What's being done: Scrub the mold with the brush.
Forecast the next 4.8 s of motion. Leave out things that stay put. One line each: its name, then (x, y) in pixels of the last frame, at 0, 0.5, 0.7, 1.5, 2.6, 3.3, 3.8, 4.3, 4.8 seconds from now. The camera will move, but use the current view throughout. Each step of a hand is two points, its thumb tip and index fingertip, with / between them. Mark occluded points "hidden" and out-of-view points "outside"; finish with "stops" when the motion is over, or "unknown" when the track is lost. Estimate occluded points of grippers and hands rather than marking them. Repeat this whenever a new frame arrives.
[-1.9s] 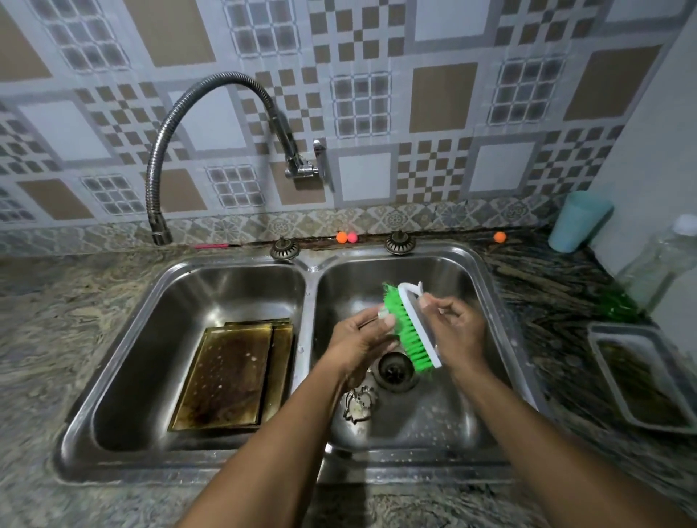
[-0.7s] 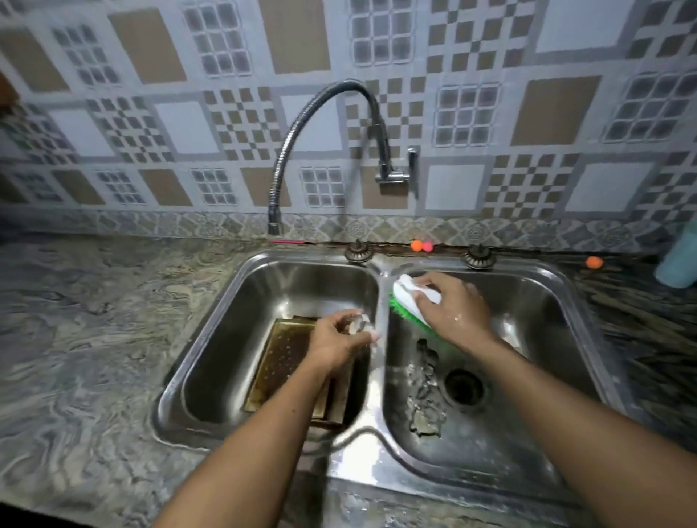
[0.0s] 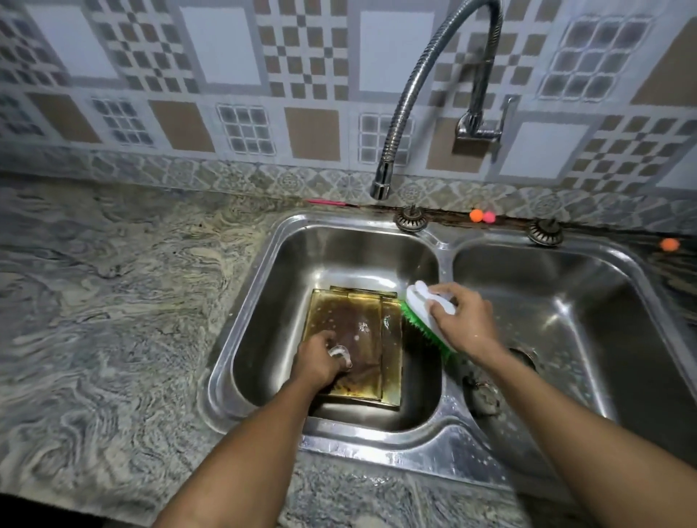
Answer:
white scrub brush with green bristles: (428, 318) (563, 335) (576, 366) (569, 382) outside outside outside (600, 317) (586, 340)
small metal cookie mold: hidden hidden hidden (484, 375) outside outside (628, 336) (536, 328) (542, 344)
left hand: (351, 362)/(334, 336) (533, 364)/(517, 342) (536, 405)/(517, 373) (487, 404)/(481, 389) outside outside (631, 355)/(612, 310) (547, 330)/(544, 315) (538, 347)/(534, 342)
right hand: (431, 303)/(428, 290) (574, 316)/(571, 307) (582, 349)/(579, 342) (570, 367)/(566, 356) outside outside outside/(692, 302) (625, 279)/(603, 293) (615, 300)/(593, 325)

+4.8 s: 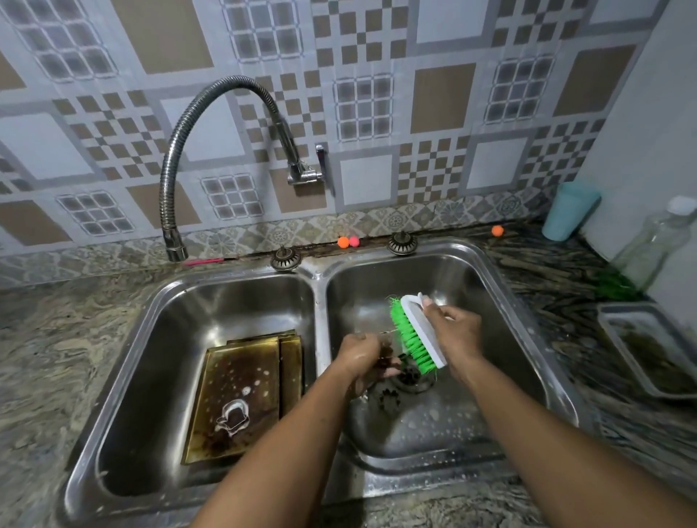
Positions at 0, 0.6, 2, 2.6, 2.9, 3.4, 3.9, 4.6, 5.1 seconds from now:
white scrub brush with green bristles: (417, 333) (420, 326) (436, 323) (361, 334) (274, 383) (283, 353) (401, 339) (446, 370) (465, 344)
small metal cookie mold: (387, 346) (392, 324) (402, 312) (293, 365) (235, 402) (237, 408) (238, 414) stops
flower-shaped metal cookie mold: (389, 402) (389, 402) (389, 402) hidden hidden hidden hidden hidden (419, 355)
left hand: (390, 349)/(392, 345) (401, 331)/(406, 339) (419, 319)/(420, 310) (314, 369)/(295, 363) (242, 418)/(228, 396) (242, 393)/(224, 366) (386, 388)/(377, 364) (408, 402)/(406, 391) (431, 363)/(419, 347)
right hand: (423, 294)/(424, 317) (425, 291)/(427, 310) (452, 291)/(443, 308) (359, 305)/(369, 325) (271, 355)/(274, 366) (286, 328)/(283, 331) (399, 315)/(399, 313) (442, 350)/(439, 345) (466, 321)/(463, 317)

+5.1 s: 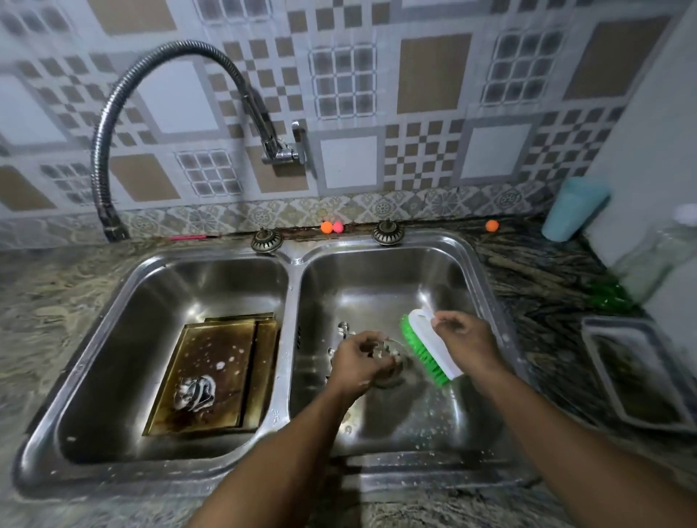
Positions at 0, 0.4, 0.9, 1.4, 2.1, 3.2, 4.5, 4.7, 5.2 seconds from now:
white scrub brush with green bristles: (430, 346) (510, 352) (643, 362) (628, 333) (387, 308) (424, 312) (291, 338) (306, 331) (400, 343)
flower-shaped metal cookie mold: (383, 352) (431, 348) (522, 345) (508, 340) (341, 314) (392, 307) (234, 379) stops
left hand: (393, 362)/(384, 344) (451, 367)/(442, 336) (538, 364)/(523, 334) (531, 360)/(509, 336) (357, 327)/(353, 311) (399, 314)/(403, 304) (231, 385)/(226, 369) (240, 372)/(236, 348) (352, 361)/(346, 349)
right hand: (434, 322)/(433, 317) (516, 325)/(515, 323) (653, 332)/(647, 329) (641, 298)/(632, 303) (387, 274)/(389, 280) (441, 276)/(433, 296) (293, 302)/(297, 318) (309, 295)/(313, 313) (401, 313)/(405, 327)

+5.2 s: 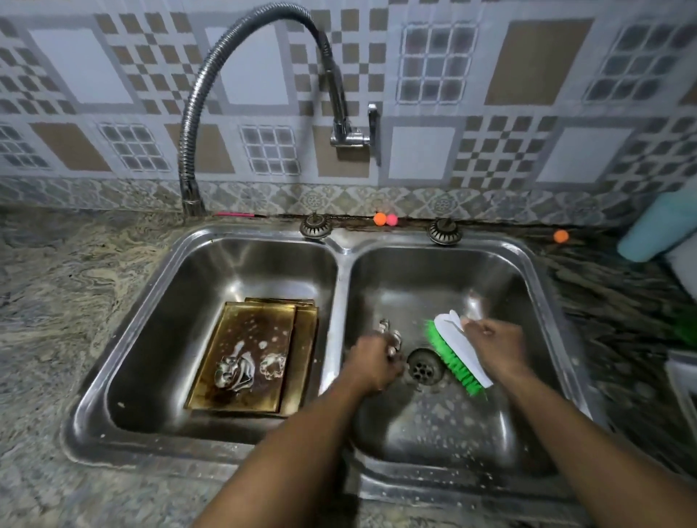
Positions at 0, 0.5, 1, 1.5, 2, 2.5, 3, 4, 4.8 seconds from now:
white scrub brush with green bristles: (457, 352) (482, 392) (491, 378) (534, 372) outside outside (534, 350) (460, 344) (471, 339)
small metal cookie mold: hidden (390, 378) (409, 376) (455, 353) (567, 373) (553, 363) (455, 325) (413, 324) (425, 315)
left hand: (403, 364)/(395, 350) (384, 395)/(388, 386) (418, 397)/(413, 388) (458, 374)/(457, 371) (569, 394)/(568, 383) (574, 383)/(564, 374) (459, 349)/(460, 345) (420, 342)/(417, 329) (437, 327)/(438, 315)
right hand: (463, 321)/(464, 336) (482, 359)/(484, 373) (493, 345)/(495, 359) (544, 337)/(542, 352) outside outside (534, 299)/(532, 324) (484, 295)/(470, 321) (491, 294)/(481, 323)

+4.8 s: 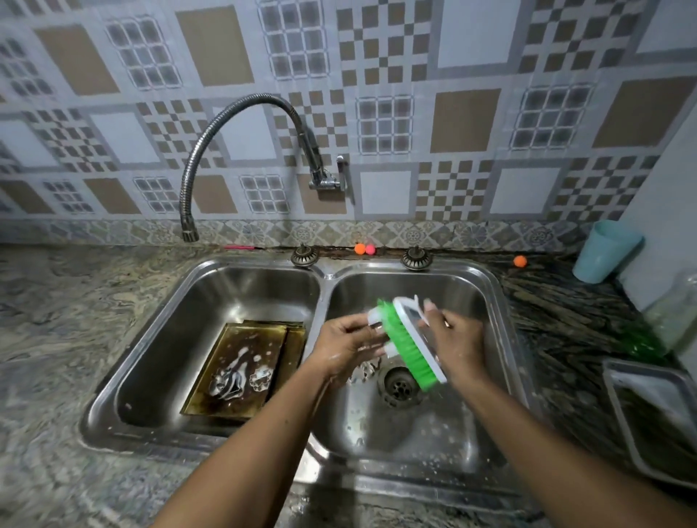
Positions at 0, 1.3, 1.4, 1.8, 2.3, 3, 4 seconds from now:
white scrub brush with green bristles: (412, 342) (311, 347) (329, 346) (426, 373) (420, 382) (439, 363) (653, 418)
small metal cookie mold: (379, 324) (255, 354) (251, 358) (236, 372) stops
small metal cookie mold: hidden hidden hidden hidden (361, 363) (388, 369) (544, 377)
left hand: (381, 331)/(383, 321) (249, 351)/(244, 350) (264, 343)/(262, 343) (368, 364)/(366, 359) (363, 387)/(365, 360) (395, 386)/(389, 376) (545, 396)/(541, 377)
right hand: (426, 304)/(421, 329) (320, 317)/(322, 337) (338, 317)/(341, 338) (435, 347)/(441, 370) (429, 359)/(439, 379) (449, 337)/(451, 357) (673, 392)/(678, 420)

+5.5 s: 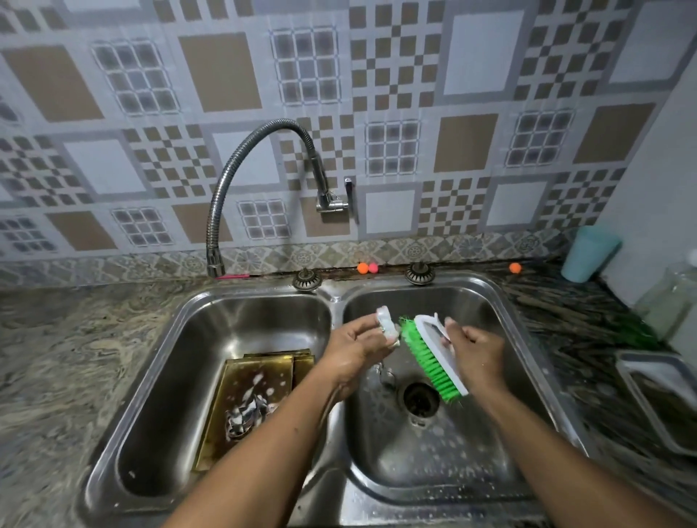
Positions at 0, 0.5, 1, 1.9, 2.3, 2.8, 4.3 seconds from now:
white scrub brush with green bristles: (433, 356) (430, 336) (406, 344) (298, 400) (340, 377) (444, 365) (496, 371)
small metal cookie mold: (387, 324) (404, 323) (370, 337) (258, 434) (266, 429) (275, 423) hidden
small metal cookie mold: (386, 375) (386, 375) (386, 375) (386, 375) (386, 375) (386, 375) (442, 359)
left hand: (395, 344)/(394, 322) (412, 334)/(409, 318) (375, 346)/(375, 331) (258, 449)/(258, 415) (275, 399)/(272, 386) (402, 389)/(393, 367) (456, 377)/(449, 363)
right hand: (446, 313)/(440, 339) (449, 305)/(442, 328) (422, 313)/(413, 334) (300, 361)/(315, 386) (345, 341)/(357, 368) (454, 341)/(461, 362) (511, 345)/(516, 373)

